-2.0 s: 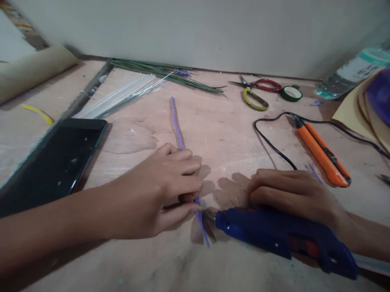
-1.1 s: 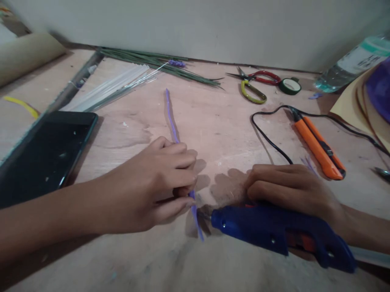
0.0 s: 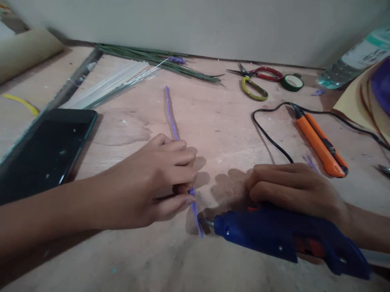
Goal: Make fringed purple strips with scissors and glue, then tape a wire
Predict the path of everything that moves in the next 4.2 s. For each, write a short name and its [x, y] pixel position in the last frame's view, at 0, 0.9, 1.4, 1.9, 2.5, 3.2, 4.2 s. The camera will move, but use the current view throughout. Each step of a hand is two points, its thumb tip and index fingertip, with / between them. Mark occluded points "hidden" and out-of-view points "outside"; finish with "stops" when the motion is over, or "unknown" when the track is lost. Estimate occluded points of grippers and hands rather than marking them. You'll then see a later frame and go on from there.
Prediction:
purple paper strip: [175, 138] [177, 138] [177, 138] [180, 185] [121, 152] [108, 166] [121, 175]
blue hot glue gun: [288, 236] [298, 246] [314, 285] [338, 223] hidden hidden hidden
left hand: [189, 189]/[178, 199] [191, 188]/[180, 198] [191, 188]/[185, 195] [200, 197]/[184, 191] [202, 205]/[188, 186] [202, 228]/[201, 216] [200, 259]/[218, 254]
right hand: [255, 207]/[264, 215] [253, 208]/[269, 222] [258, 234]/[273, 246] unknown

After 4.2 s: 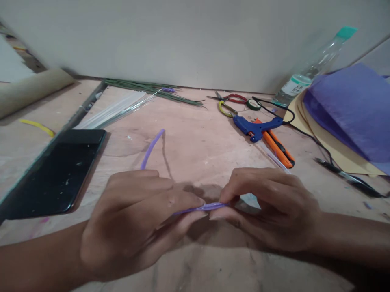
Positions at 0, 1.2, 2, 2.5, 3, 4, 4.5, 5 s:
purple paper strip: [144, 166] [141, 173] [143, 176] [147, 175] [150, 176] [158, 172] [149, 166] [151, 173]
left hand: [194, 213]/[205, 209] [197, 234]/[206, 219] [184, 208]/[171, 241] [196, 214]/[170, 238] [197, 218]/[176, 239] [199, 213]/[197, 226] [185, 211]/[196, 214] [197, 219]/[198, 220]
right hand: [215, 208]/[223, 210] [220, 234]/[218, 214] [222, 230]/[220, 233] [228, 238]/[222, 230] [222, 231]/[217, 239] [229, 193]/[242, 208] [225, 220]/[222, 217] [220, 220]/[224, 234]

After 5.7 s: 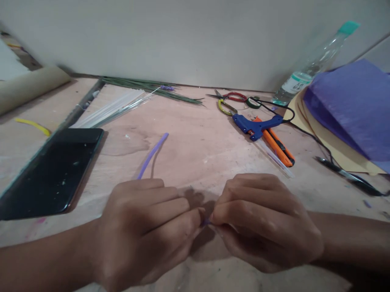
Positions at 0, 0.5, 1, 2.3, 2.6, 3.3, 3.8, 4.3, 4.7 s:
purple paper strip: [140, 176] [145, 173] [150, 155] [145, 159] [140, 168] [141, 163] [145, 159] stops
blue hot glue gun: [253, 127] [253, 127] [252, 126] [268, 187] [248, 154] hidden hidden [282, 211] [277, 212]
left hand: [196, 213]/[179, 235] [199, 214]/[192, 225] [188, 180]/[185, 186] [179, 186]/[190, 190] [190, 209]/[178, 227] [189, 199]/[197, 202] [188, 194]/[192, 197] [189, 195]/[192, 197] [192, 197]/[193, 200]
right hand: [216, 216]/[214, 233] [208, 225]/[210, 227] [266, 131]/[255, 123] [247, 199]/[239, 185] [241, 158]/[244, 156] unknown

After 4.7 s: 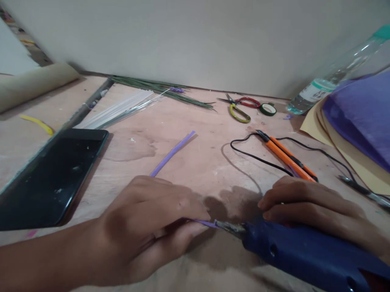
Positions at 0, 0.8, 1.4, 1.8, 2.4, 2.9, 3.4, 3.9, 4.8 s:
purple paper strip: [154, 174] [154, 175] [155, 176] [155, 177] [156, 178] [155, 177] [149, 182] stops
blue hot glue gun: [320, 258] [318, 261] [319, 263] [322, 261] [273, 189] [249, 155] stops
left hand: [207, 224]/[208, 227] [205, 220]/[207, 230] [211, 228]/[212, 233] [204, 219]/[210, 229] [203, 223]/[213, 237] [207, 224]/[212, 232] [217, 248]/[205, 250] [212, 239]/[200, 252] [209, 227]/[199, 236]
right hand: [288, 223]/[262, 224] [283, 224]/[266, 223] [282, 225]/[271, 225] [282, 223]/[272, 227] unknown

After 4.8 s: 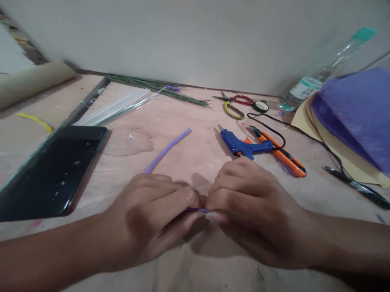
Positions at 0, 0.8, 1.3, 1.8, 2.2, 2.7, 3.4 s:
purple paper strip: [148, 170] [151, 170] [128, 193] [67, 226] [70, 227] [63, 241] hidden
red and yellow scissors: [232, 103] [232, 103] [232, 103] [228, 104] [237, 83] [252, 212] [247, 229]
right hand: [214, 217]/[217, 223] [214, 216]/[220, 223] [229, 250]/[237, 251] [225, 111]/[227, 105] [230, 98]/[236, 94] [257, 229]/[266, 217] [244, 251]/[252, 220]

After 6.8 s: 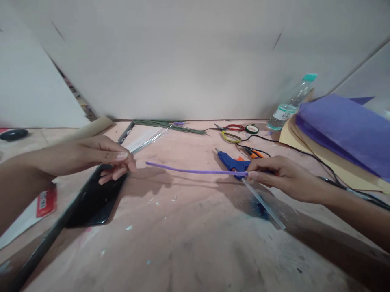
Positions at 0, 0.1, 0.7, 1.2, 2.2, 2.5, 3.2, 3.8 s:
purple paper strip: [196, 171] [206, 174] [201, 213] [195, 189] [162, 215] [173, 212] [158, 224] [182, 177]
red and yellow scissors: [229, 131] [229, 131] [229, 131] [229, 131] [229, 131] [229, 131] [229, 127] [208, 178]
left hand: [128, 154]/[127, 162] [134, 161]/[133, 173] [216, 211]/[219, 207] [199, 189]/[200, 195] [179, 152]/[180, 166] [188, 159]/[183, 167] [187, 163]/[187, 176] [186, 179]/[189, 185]
right hand: [246, 174]/[252, 185] [246, 175]/[251, 185] [221, 219]/[228, 230] [209, 200]/[230, 216] unknown

